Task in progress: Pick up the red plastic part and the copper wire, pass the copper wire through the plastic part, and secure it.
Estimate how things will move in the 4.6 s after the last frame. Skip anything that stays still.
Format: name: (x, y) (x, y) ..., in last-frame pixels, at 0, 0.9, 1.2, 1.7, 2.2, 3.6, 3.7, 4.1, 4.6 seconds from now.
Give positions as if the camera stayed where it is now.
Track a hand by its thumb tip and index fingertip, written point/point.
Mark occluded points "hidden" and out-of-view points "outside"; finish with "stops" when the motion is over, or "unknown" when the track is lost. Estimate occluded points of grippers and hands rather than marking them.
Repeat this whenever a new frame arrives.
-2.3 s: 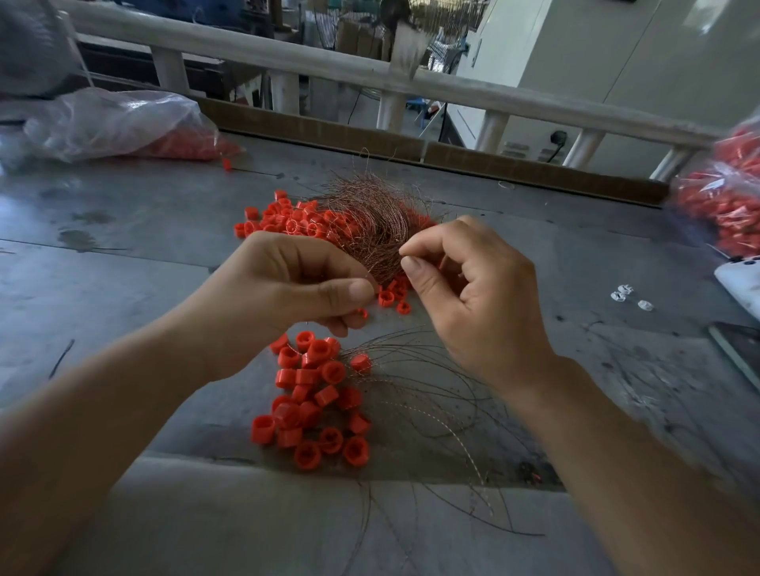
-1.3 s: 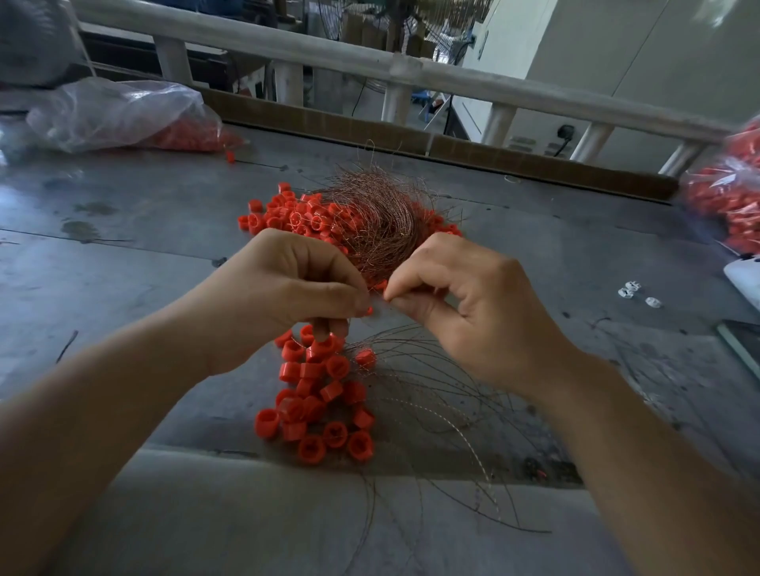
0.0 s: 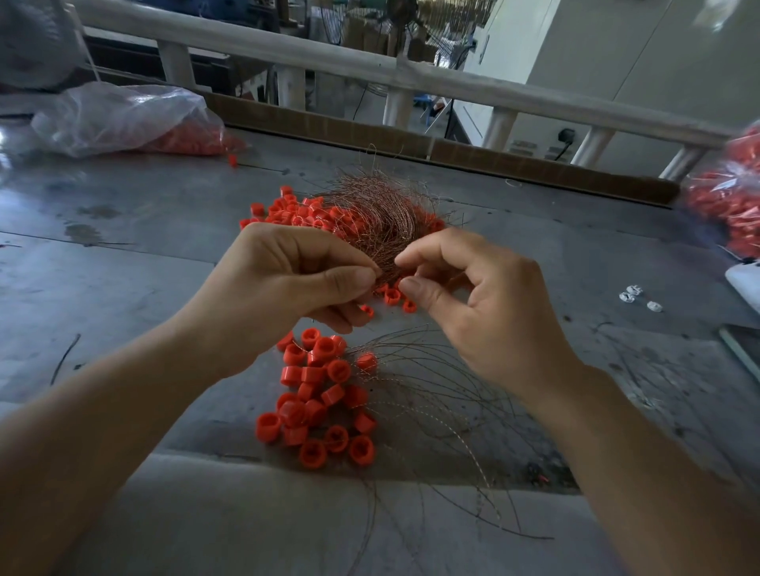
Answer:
red plastic cap: hidden (359, 282) (361, 285) (368, 287) (382, 281) (370, 268) stops
thin copper wire: (385, 272) (387, 267) (383, 282) (334, 288) (353, 275) (420, 325) (424, 324) stops
left hand: (371, 287)/(390, 278) (371, 315)/(388, 262) (374, 319)/(390, 275) (379, 319)/(398, 274) (371, 297)/(405, 250) (357, 292)/(385, 265) stops
right hand: (398, 277)/(390, 265) (403, 270)/(400, 273) (385, 285)/(385, 287) (374, 299)/(375, 301) (386, 288)/(389, 287) (452, 247)/(464, 253) (470, 255)/(469, 261) (466, 280)/(463, 260) (474, 292)/(473, 264)

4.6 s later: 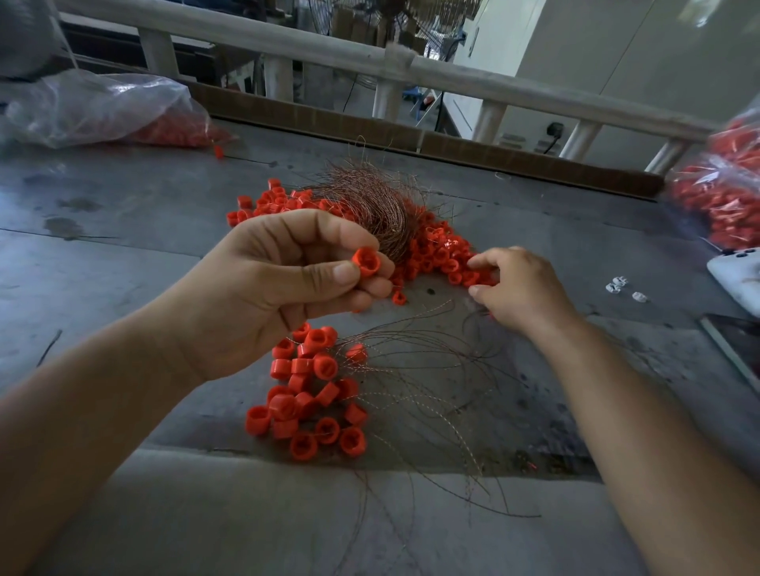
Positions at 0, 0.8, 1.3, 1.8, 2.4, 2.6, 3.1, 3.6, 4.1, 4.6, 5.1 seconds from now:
red plastic cap: (366, 261) (367, 267) (371, 280) (370, 280) (369, 280) (363, 273) (367, 280) (368, 284) (373, 285) (377, 307) (373, 301)
thin copper wire: (422, 316) (420, 318) (421, 318) (410, 290) hidden hidden hidden hidden hidden hidden hidden
small red plastic insert: hidden hidden (449, 247) (424, 254) (410, 253) (383, 266) (373, 279) (372, 284) (376, 285) hidden hidden
left hand: (351, 284)/(379, 257) (351, 295)/(381, 267) (366, 306)/(391, 277) (355, 298)/(389, 271) (356, 297)/(389, 267) (354, 291)/(381, 272) (356, 297)/(382, 274) (360, 301)/(388, 282) (362, 302)/(394, 287) (384, 317)/(396, 281) (391, 325)/(400, 227)
right hand: (467, 285)/(465, 257) (465, 281)/(461, 272) (443, 246)/(442, 242) (422, 256)/(418, 243) (398, 264)/(392, 242) (370, 281)/(365, 246) (356, 295)/(361, 260) (358, 299)/(360, 259) (359, 298)/(365, 257) (348, 326)/(338, 285) (353, 307)/(355, 308)

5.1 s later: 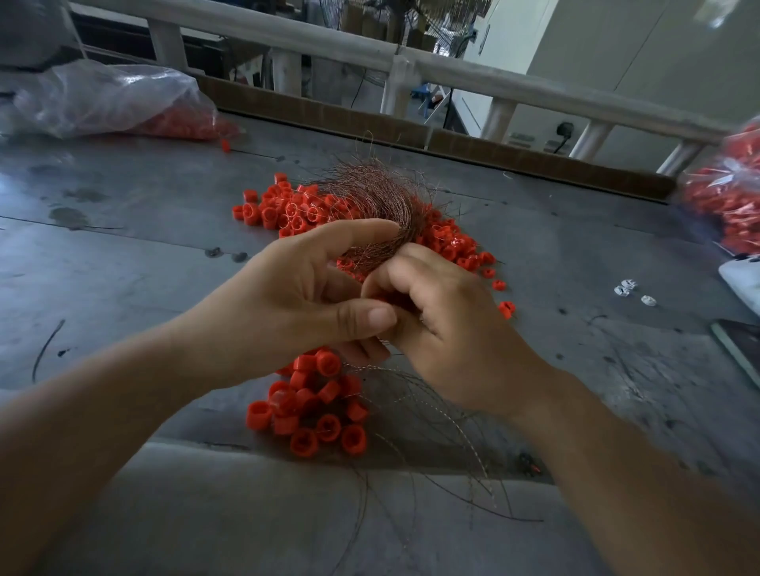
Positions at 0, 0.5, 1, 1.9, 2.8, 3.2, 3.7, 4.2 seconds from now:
red plastic cap: (379, 298) (375, 292) (386, 286) (278, 327) stops
thin copper wire: hidden hidden (398, 335) (378, 278) (308, 299) hidden hidden hidden
red plastic cap: hidden hidden hidden hidden hidden hidden (304, 250) (348, 252)
left hand: (398, 322)/(409, 223) (399, 321)/(412, 203) (387, 360)/(399, 203) (381, 292)/(391, 247) (351, 274)/(345, 267) (305, 243)/(320, 208) (310, 248)/(314, 236) (367, 268)/(366, 252)
right hand: (359, 303)/(360, 305) (346, 295)/(355, 292) (366, 307)/(362, 249) (395, 274)/(385, 268) (414, 299)/(433, 309) (436, 271)/(451, 288) (475, 237)/(485, 262) (435, 258)/(433, 261)

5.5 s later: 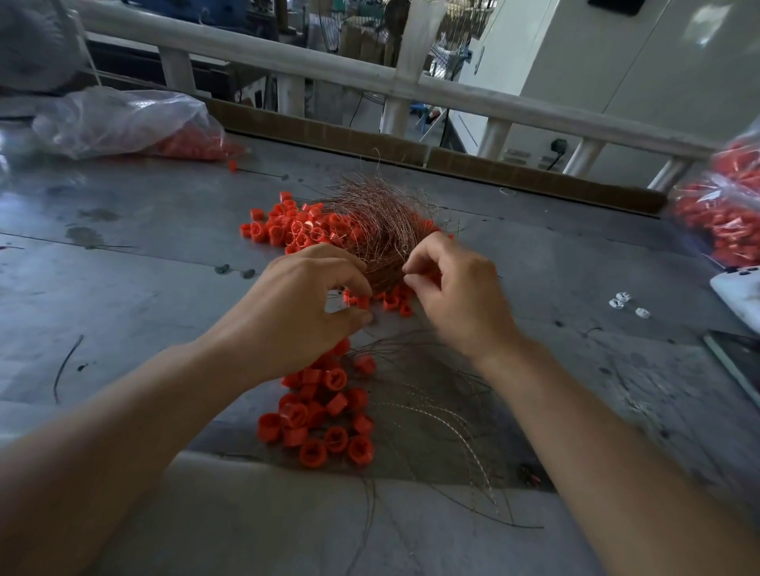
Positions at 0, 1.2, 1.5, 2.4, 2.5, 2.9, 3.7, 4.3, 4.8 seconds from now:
red plastic cap: (354, 297) (385, 261) (370, 243) (351, 272) (348, 281) (347, 292) (347, 271) (370, 277) (374, 280)
thin copper wire: (398, 272) (404, 249) (437, 233) (386, 288) (374, 282) (379, 298) (393, 277) (394, 276) (391, 283)
left hand: (369, 313)/(375, 294) (394, 291)/(407, 261) (380, 287)/(386, 248) (375, 282)/(384, 280) (374, 287)/(383, 288) (379, 297)/(368, 311) (368, 301)/(379, 282) (384, 318)/(387, 271) (399, 321)/(389, 275)
right hand: (407, 274)/(405, 267) (394, 258)/(370, 228) (413, 244)/(403, 252) (391, 275)/(387, 307) (385, 282)/(382, 299) (378, 295)/(392, 312) (407, 266)/(412, 287) (398, 269)/(398, 283) (389, 277)/(389, 300)

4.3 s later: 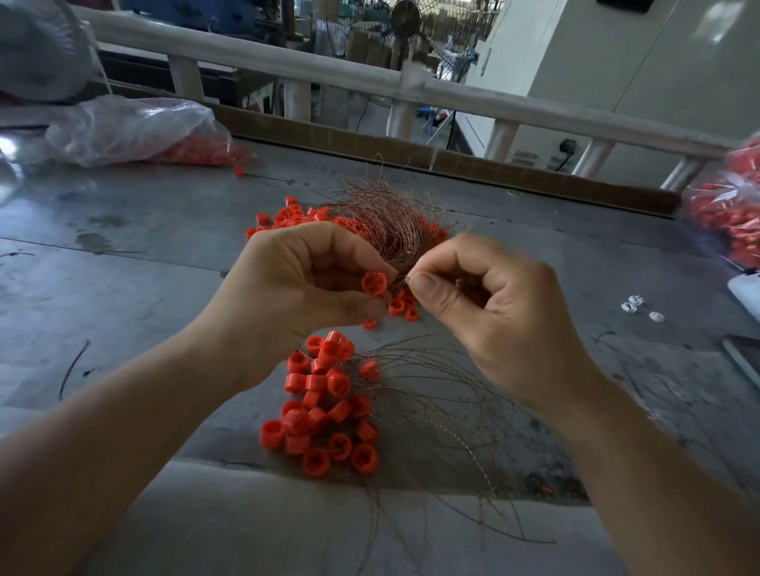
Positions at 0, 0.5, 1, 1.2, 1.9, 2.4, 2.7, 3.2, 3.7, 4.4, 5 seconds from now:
red plastic cap: (374, 283) (377, 287) (392, 276) (398, 276) (395, 281) (393, 286) (391, 289) (394, 291) (393, 295) (385, 294) (380, 297)
thin copper wire: (399, 281) (395, 289) (408, 277) (414, 277) (414, 286) (431, 337) (444, 336) (447, 335) (448, 329) hidden hidden
small red plastic insert: hidden hidden hidden hidden hidden hidden hidden hidden (454, 268) (411, 285) (390, 295)
left hand: (388, 324)/(392, 276) (404, 328)/(394, 281) (393, 321)/(408, 273) (398, 309)/(415, 265) (379, 308)/(413, 274) (378, 307)/(411, 281) (377, 312)/(408, 283) (377, 314)/(409, 285) (378, 319)/(409, 288) (373, 311)/(403, 282) (376, 318)/(403, 295)
right hand: (403, 275)/(403, 289) (394, 282)/(394, 306) (404, 282)/(409, 308) (411, 280)/(413, 306) (409, 289)/(411, 273) (413, 285)/(429, 274) (473, 277)/(474, 287) (451, 306)/(454, 304) (452, 263)/(445, 265) (396, 298)/(396, 272) (372, 312)/(377, 286)

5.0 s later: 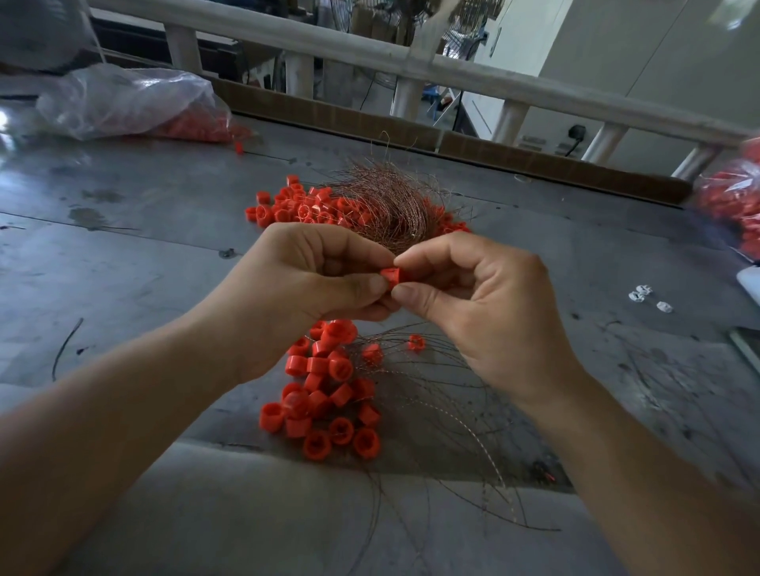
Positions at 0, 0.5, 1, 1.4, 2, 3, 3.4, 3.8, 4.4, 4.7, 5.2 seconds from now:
red plastic cap: (388, 277) (389, 283) (388, 283) (392, 295) hidden (361, 256) (288, 330) stops
thin copper wire: hidden hidden hidden hidden hidden (385, 268) (317, 302) (385, 335) hidden hidden hidden
left hand: (383, 298)/(411, 275) (384, 307)/(411, 283) (378, 303)/(405, 288) (399, 331)/(411, 304) (412, 332)/(422, 251) (358, 250)/(395, 223) (354, 272)/(356, 235) (359, 334)/(371, 305) (285, 246)/(288, 203) (295, 247)/(300, 230) (328, 230)/(333, 226)
right hand: (378, 293)/(384, 265) (379, 299)/(384, 274) (373, 298)/(378, 269) (378, 314)/(389, 283) (376, 316)/(367, 312) (383, 283)/(382, 286) (410, 274)/(412, 276) (386, 349)/(393, 353) (426, 275)/(435, 291) (452, 253)/(460, 268) (447, 260)/(450, 275)

